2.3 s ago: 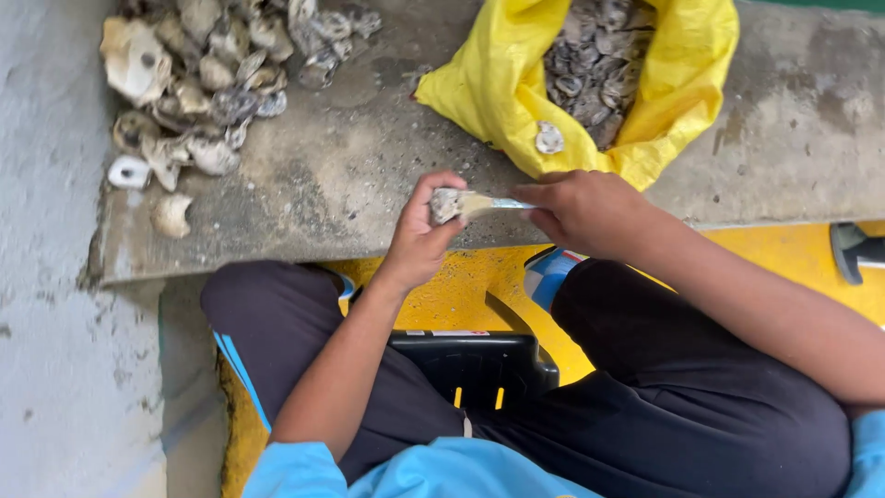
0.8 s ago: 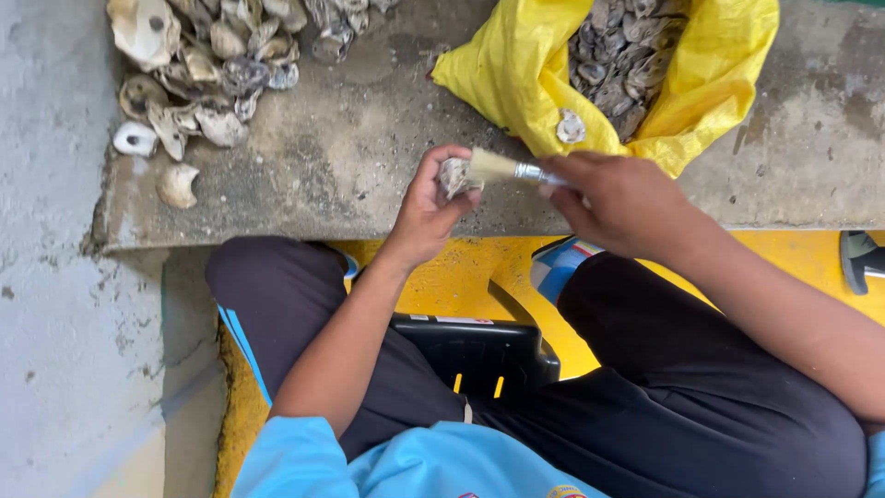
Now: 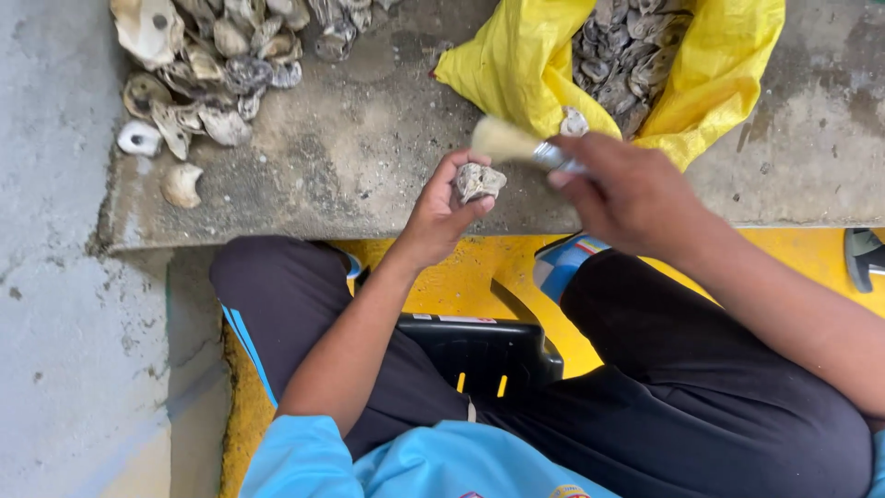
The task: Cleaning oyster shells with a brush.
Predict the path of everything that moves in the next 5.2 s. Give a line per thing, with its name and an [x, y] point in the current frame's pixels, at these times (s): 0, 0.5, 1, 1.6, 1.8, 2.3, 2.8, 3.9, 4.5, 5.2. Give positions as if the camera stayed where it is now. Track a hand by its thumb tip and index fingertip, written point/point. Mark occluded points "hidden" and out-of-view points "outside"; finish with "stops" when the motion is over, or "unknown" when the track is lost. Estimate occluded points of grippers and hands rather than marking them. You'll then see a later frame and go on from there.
paintbrush with pale bristles: [549, 155] [537, 208] [556, 142] [538, 193] [530, 191] [534, 178] [535, 166] [533, 175] [535, 179] [540, 178]
right hand: [560, 171]/[556, 139] [559, 222]/[544, 198] [561, 176]/[557, 142] [564, 225]/[550, 202] [551, 197]/[543, 166] [555, 213]/[549, 184] [550, 179]/[546, 147] [550, 186]/[541, 150] [553, 206]/[544, 178] [572, 221]/[557, 197]

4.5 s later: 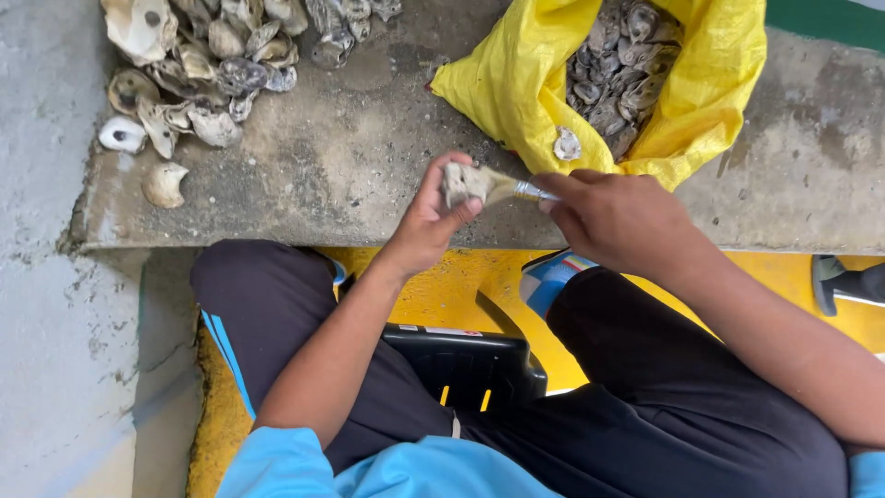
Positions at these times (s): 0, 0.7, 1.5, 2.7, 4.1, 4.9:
paintbrush with pale bristles: [528, 190] [533, 189] [551, 157] [524, 216] [529, 192] [535, 252]
left hand: [480, 211]/[475, 168] [481, 206]/[473, 165] [485, 204]/[475, 163] [475, 205]/[463, 161] [483, 207]/[476, 162] [486, 196]/[482, 152]
right hand: [546, 218]/[537, 189] [564, 233]/[550, 208] [559, 204]/[543, 171] [539, 216]/[536, 188] [552, 197]/[548, 159] [559, 256]/[543, 233]

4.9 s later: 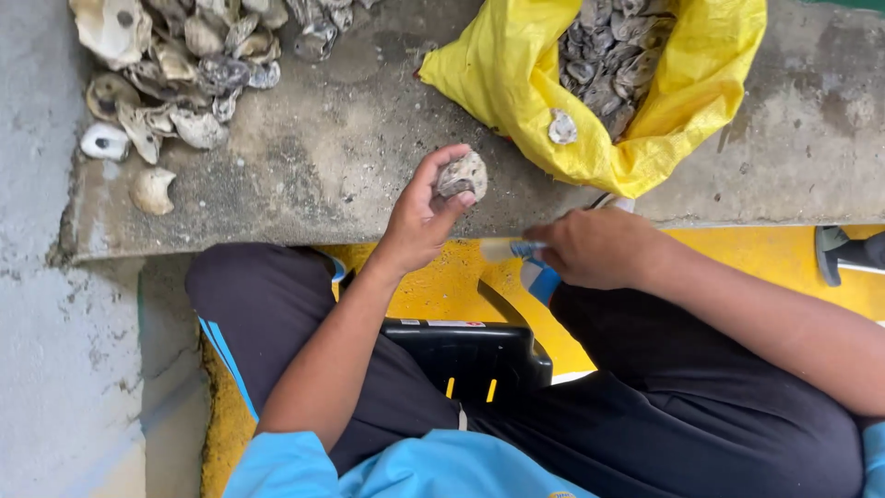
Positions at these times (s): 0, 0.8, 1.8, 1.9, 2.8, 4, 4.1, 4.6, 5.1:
paintbrush with pale bristles: [526, 249] [533, 213] [519, 229] [563, 143] [521, 238] [520, 250] [523, 254] [520, 215] [533, 158]
left hand: [473, 194]/[466, 149] [478, 202]/[458, 149] [466, 189]/[449, 150] [477, 198]/[463, 155] [467, 194]/[452, 155] [470, 208]/[447, 159] [469, 210]/[457, 169] stops
right hand: [550, 252]/[533, 229] [548, 244]/[533, 214] [546, 265]/[533, 241] [559, 208]/[551, 169] [543, 242]/[525, 213] [536, 261]/[520, 239] [541, 262]/[522, 241] [548, 233]/[546, 213] [556, 190]/[545, 154]

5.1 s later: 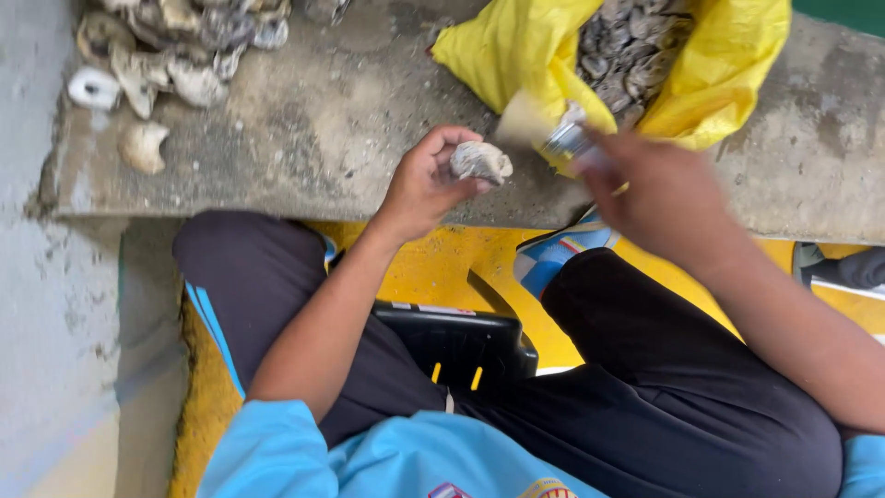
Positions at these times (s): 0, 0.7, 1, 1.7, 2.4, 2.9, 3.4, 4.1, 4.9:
paintbrush with pale bristles: [568, 138] [549, 163] [576, 138] [555, 178] [543, 205] [565, 175] [541, 190] [537, 230] [576, 152]
left hand: [489, 190]/[481, 146] [490, 186]/[497, 127] [494, 180]/[492, 132] [508, 179]/[515, 134] [498, 166]/[502, 125] [494, 166]/[501, 128] [495, 172]/[502, 136] [483, 168]/[488, 133] [483, 154]/[487, 117]
right hand: [588, 174]/[581, 135] [579, 165]/[586, 131] [584, 157]/[588, 122] [584, 178]/[597, 167] [563, 206]/[564, 164] [568, 219]/[561, 175] [564, 204]/[563, 158] [564, 223]/[553, 180] [568, 205]/[565, 161]

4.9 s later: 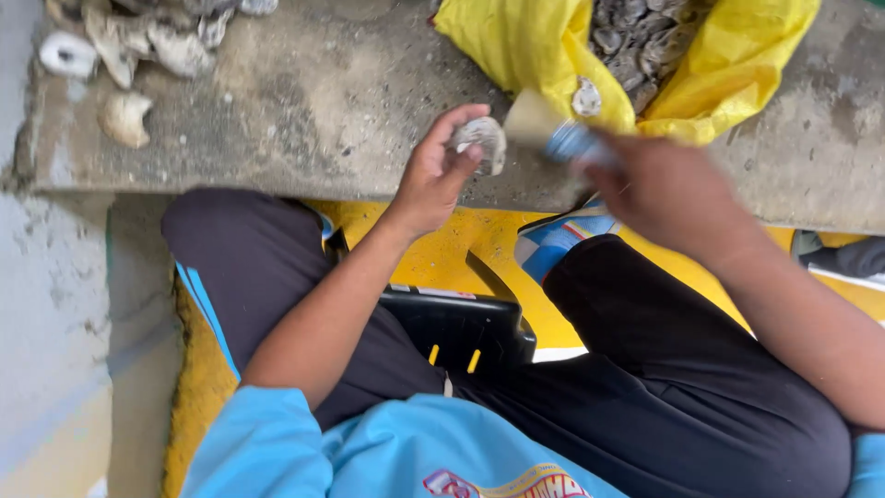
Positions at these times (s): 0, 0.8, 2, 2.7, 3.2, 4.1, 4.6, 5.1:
small gray-white oyster shell: [480, 142] [481, 145] [494, 153] [492, 153] [490, 158] [484, 163] [469, 137] [480, 152]
paintbrush with pale bristles: [571, 142] [582, 159] [640, 154] [750, 179] [602, 180] [637, 159] [538, 180] [538, 201]
left hand: [475, 147]/[478, 109] [466, 144]/[472, 106] [486, 162]/[487, 105] [478, 165]/[476, 108] [491, 174]/[494, 117] [480, 183]/[478, 114] [463, 157]/[466, 102] [465, 161]/[473, 108]
right hand: [565, 198]/[560, 153] [594, 187]/[587, 150] [579, 165]/[612, 141] [600, 181]/[629, 154] [563, 203]/[578, 170] [591, 189]/[613, 164] [568, 213]/[556, 208] [573, 233]/[562, 230]

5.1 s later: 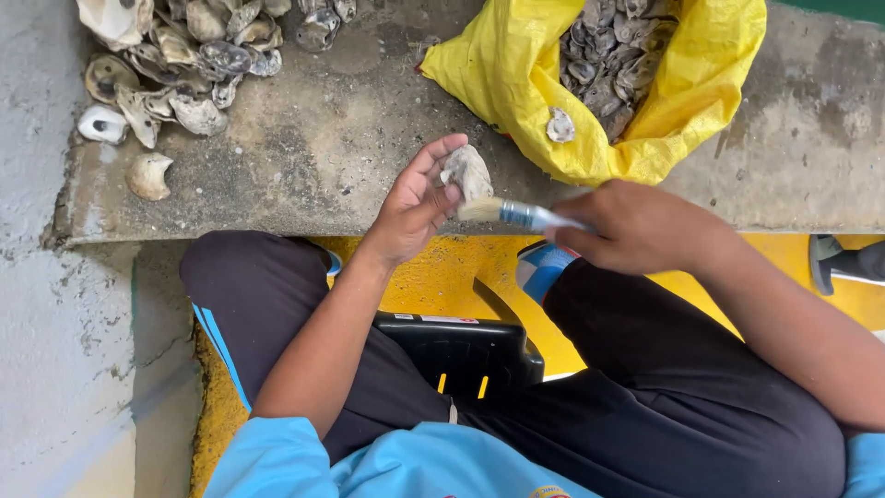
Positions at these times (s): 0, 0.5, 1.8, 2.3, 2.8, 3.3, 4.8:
small gray-white oyster shell: [467, 173] [469, 177] [456, 171] [448, 163] [447, 163] [447, 157] [457, 149]
paintbrush with pale bristles: [521, 213] [555, 157] [521, 157] [506, 212] [508, 159] [504, 215] [527, 153]
left hand: [453, 181]/[459, 133] [461, 190]/[467, 143] [450, 168]/[453, 139] [434, 159]/[437, 130] [447, 162]/[450, 132] [436, 156]/[440, 129] [447, 150]/[450, 124]
right hand: [555, 240]/[547, 240] [586, 176]/[602, 182] [548, 189]/[534, 141] [545, 250]/[509, 215] [542, 177]/[528, 127] [534, 241]/[508, 212] [545, 205]/[528, 168]

